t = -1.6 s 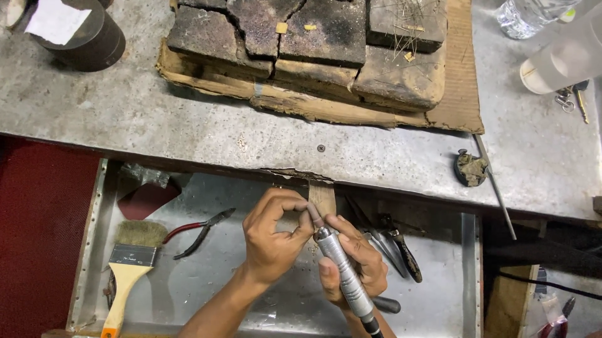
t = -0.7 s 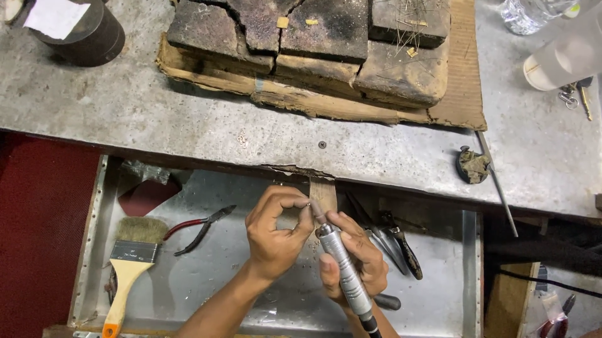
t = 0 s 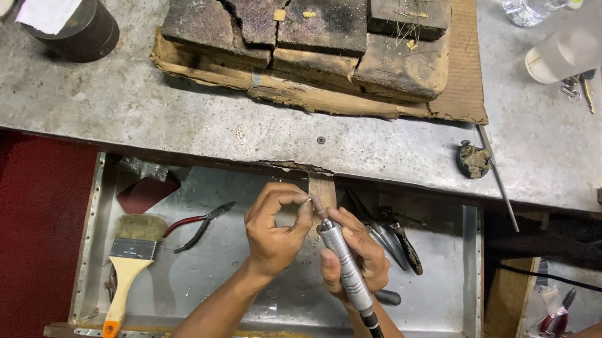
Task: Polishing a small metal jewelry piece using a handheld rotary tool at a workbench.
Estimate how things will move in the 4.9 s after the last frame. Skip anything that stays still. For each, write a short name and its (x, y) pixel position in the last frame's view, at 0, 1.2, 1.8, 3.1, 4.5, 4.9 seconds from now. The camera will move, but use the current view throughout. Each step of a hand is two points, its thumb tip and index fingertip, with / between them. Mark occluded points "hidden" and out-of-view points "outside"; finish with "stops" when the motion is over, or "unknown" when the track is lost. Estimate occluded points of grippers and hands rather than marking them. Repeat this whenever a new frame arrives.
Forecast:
silver rotary tool handpiece: (344, 264) (332, 260) (341, 259) (338, 262) (347, 263) (359, 257)
tiny gold jewelry piece: (309, 199) (305, 204) (309, 204) (311, 208) (317, 215) (323, 227)
left hand: (307, 200)/(305, 199) (306, 209)/(302, 206) (306, 206)/(307, 202) (308, 208)/(307, 204) (316, 221)/(309, 213) (321, 229)/(319, 221)
right hand: (328, 252)/(345, 235) (306, 250)/(332, 234) (319, 255)/(341, 231) (317, 250)/(338, 232) (326, 253)/(350, 235) (332, 234)/(351, 232)

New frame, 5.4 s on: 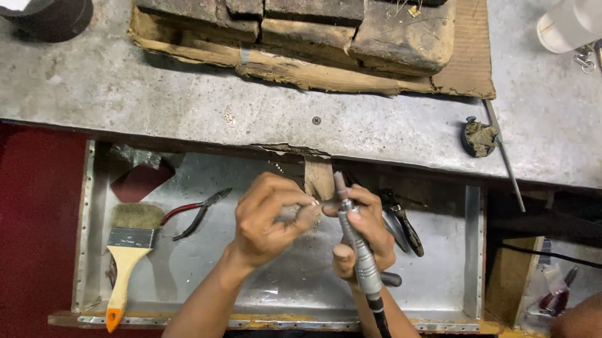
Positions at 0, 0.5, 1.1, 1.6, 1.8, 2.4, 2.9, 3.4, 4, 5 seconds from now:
silver rotary tool handpiece: (360, 248) (340, 253) (340, 259) (335, 259) (335, 258) (341, 260) (367, 263) (363, 259) (339, 262) (359, 254)
tiny gold jewelry piece: (316, 203) (305, 189) (242, 147) hidden hidden hidden hidden hidden hidden hidden
tiny gold jewelry piece: hidden hidden hidden hidden hidden hidden (324, 232) (325, 228) (304, 194) (301, 196)
left hand: (316, 209)/(307, 200) (301, 189)/(299, 186) (242, 146)/(229, 146) (214, 207)/(211, 201) (206, 238)/(206, 230) (237, 258)/(238, 250) (319, 232)/(316, 228) (319, 228)/(320, 224) (300, 197)/(298, 198) (296, 198)/(305, 191)
right hand: (342, 251)/(349, 217) (323, 240)/(339, 226) (316, 247)/(339, 227) (306, 248)/(333, 229) (303, 248)/(331, 228) (311, 251)/(335, 230) (329, 236)/(351, 235) (328, 230)/(349, 231) (317, 248)/(337, 233) (341, 238)/(345, 221)

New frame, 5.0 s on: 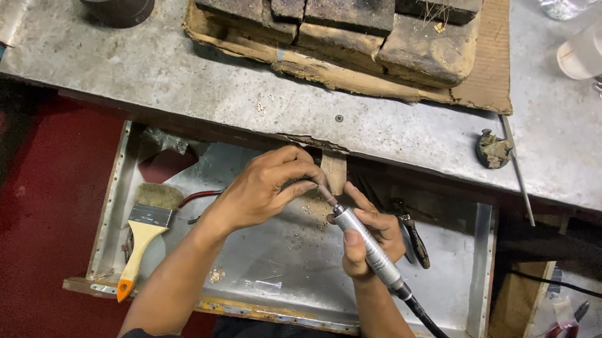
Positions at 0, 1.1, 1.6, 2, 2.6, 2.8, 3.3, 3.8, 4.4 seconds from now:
silver rotary tool handpiece: (368, 246) (366, 246) (366, 245) (365, 245) (346, 249) (350, 247) (349, 249) (341, 245) (338, 248)
left hand: (313, 186)/(322, 179) (313, 185)/(321, 180) (314, 186)/(321, 176) (314, 182)/(320, 182) (315, 186)/(311, 187) (320, 189)/(316, 190) (323, 188)/(317, 190) (316, 190)/(311, 192) (318, 190)/(312, 190)
right hand: (352, 228)/(357, 214) (352, 231)/(356, 215) (352, 229)/(356, 215) (351, 233)/(354, 220) (329, 232)/(348, 216) (331, 229)/(352, 217) (336, 233)/(353, 221) (332, 236)/(350, 222) (328, 234)/(343, 220)

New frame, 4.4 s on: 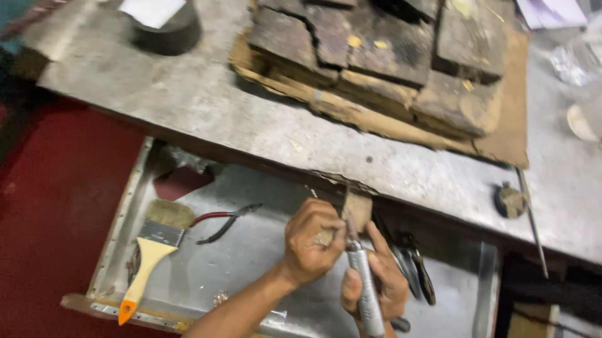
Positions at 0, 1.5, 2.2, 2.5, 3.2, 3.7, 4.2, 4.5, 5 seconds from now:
silver rotary tool handpiece: (365, 289) (400, 289) (376, 289) (376, 290) (375, 291) (375, 291) (378, 297) (379, 296) (381, 304)
tiny gold jewelry piece: (344, 224) (366, 250) (352, 225) (350, 226) (349, 226) (350, 226) (347, 227) (349, 226) (351, 230)
left hand: (345, 227)/(339, 226) (358, 251)/(357, 239) (349, 227)/(346, 225) (347, 227)/(345, 227) (348, 226)/(345, 227) (348, 226)/(345, 227) (345, 225)/(344, 227) (347, 226)/(346, 228) (350, 234)/(345, 232)
right hand: (355, 273)/(371, 260) (374, 258)/(396, 260) (358, 273)/(378, 260) (358, 274)/(376, 260) (358, 276)/(375, 261) (359, 274)/(375, 260) (363, 279)/(377, 266) (364, 275)/(378, 263) (366, 279)/(379, 271)

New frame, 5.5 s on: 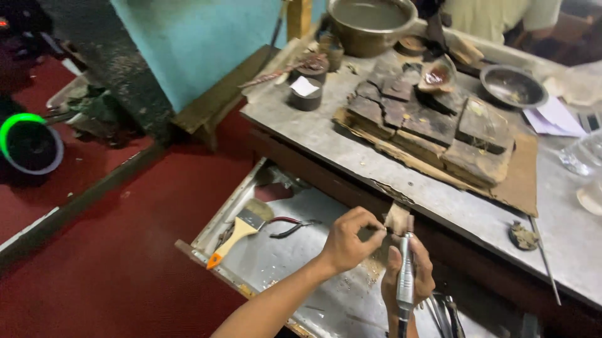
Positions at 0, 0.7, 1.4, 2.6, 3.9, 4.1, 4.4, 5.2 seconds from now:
silver rotary tool handpiece: (405, 270) (398, 278) (413, 271) (419, 249) (408, 263) stops
tiny gold jewelry piece: (386, 230) (378, 249) (387, 238) (390, 214) stops
left hand: (382, 231)/(379, 231) (374, 252)/(374, 249) (384, 237)/(385, 237) (388, 216)/(387, 214) stops
right hand: (395, 249)/(412, 241) (379, 253)/(393, 250) (391, 250)/(408, 243) (408, 236)/(414, 223) (399, 248)/(407, 246) stops

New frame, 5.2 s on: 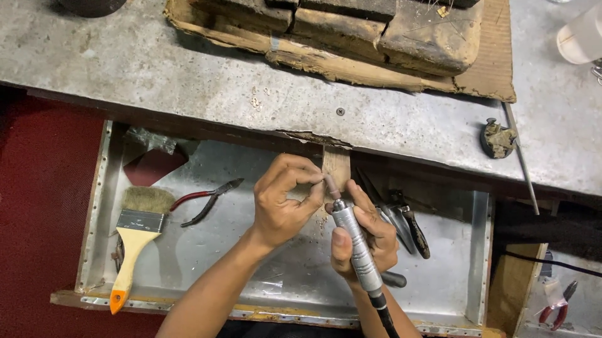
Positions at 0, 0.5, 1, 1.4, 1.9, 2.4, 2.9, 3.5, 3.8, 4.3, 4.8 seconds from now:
right hand: (341, 229)/(356, 214) (339, 231)/(355, 216) (341, 230)/(355, 216) (339, 230)/(354, 215) (340, 231)/(357, 216) (341, 230)/(357, 214) (339, 231)/(353, 216) (345, 230)/(363, 212) (335, 226)/(357, 210) (323, 225)/(348, 210) (324, 226)/(350, 210)

